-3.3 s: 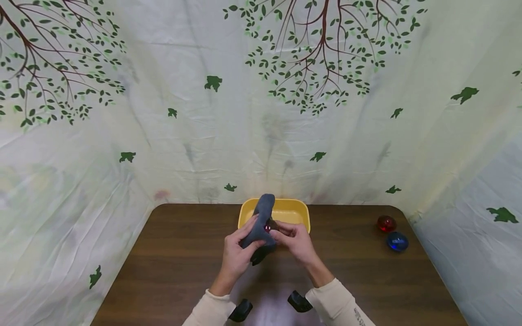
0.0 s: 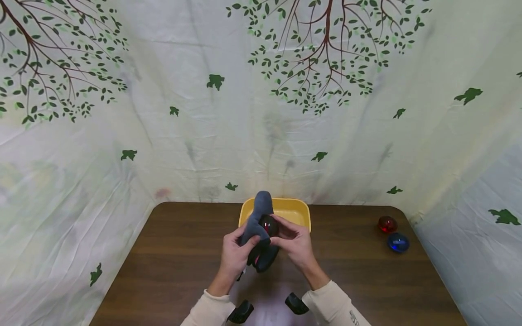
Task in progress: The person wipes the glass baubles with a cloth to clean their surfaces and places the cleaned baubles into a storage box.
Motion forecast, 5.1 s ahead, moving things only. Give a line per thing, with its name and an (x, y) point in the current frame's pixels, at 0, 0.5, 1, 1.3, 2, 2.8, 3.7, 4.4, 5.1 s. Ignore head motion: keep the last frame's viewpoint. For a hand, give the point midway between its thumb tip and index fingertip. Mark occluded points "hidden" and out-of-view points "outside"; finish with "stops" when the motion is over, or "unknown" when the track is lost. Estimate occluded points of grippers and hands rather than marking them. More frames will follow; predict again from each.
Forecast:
dark gray cleaning cloth: (258, 232) (258, 230) (258, 234) (258, 236) (258, 230) (258, 235) (247, 235) (240, 238) (242, 235)
red glass bauble: (269, 225) (270, 229) (268, 225) (267, 227) (271, 223) (269, 226) (283, 224) stops
left hand: (251, 226) (254, 229) (249, 225) (250, 226) (252, 227) (248, 227) (236, 227) (229, 229) (232, 227)
right hand: (263, 226) (262, 223) (260, 226) (260, 227) (261, 222) (259, 229) (274, 220) (276, 221) (272, 224)

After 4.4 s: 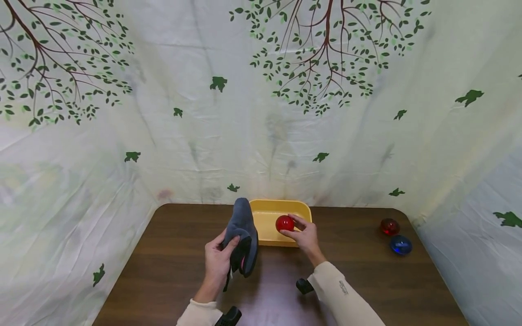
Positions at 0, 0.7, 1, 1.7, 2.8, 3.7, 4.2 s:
red glass bauble: (285, 225) (285, 224) (284, 224) (262, 230) stops
right hand: (278, 221) (274, 225) (273, 226) (276, 223) (292, 220) (358, 220) (386, 220)

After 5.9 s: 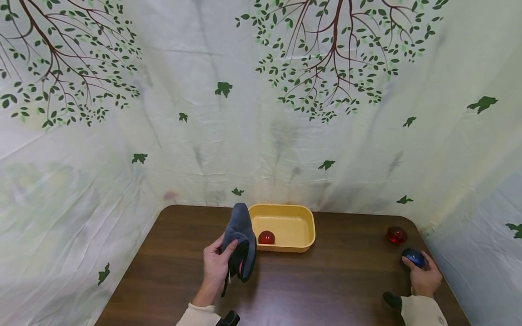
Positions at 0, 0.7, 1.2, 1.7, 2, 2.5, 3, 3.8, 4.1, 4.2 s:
dark gray cleaning cloth: (240, 242) (240, 242) (240, 243) (242, 242) (244, 242) (246, 241) (249, 239) stops
blue glass bauble: (413, 259) (401, 260) (377, 255) (347, 247) (331, 243) (300, 235) (273, 234) (259, 231) stops
left hand: (229, 235) (229, 235) (230, 235) (231, 235) (233, 234) (235, 232) (238, 232) stops
right hand: (406, 253) (395, 253) (371, 249) (343, 242) (325, 238) (295, 232) (267, 230) (252, 230) stops

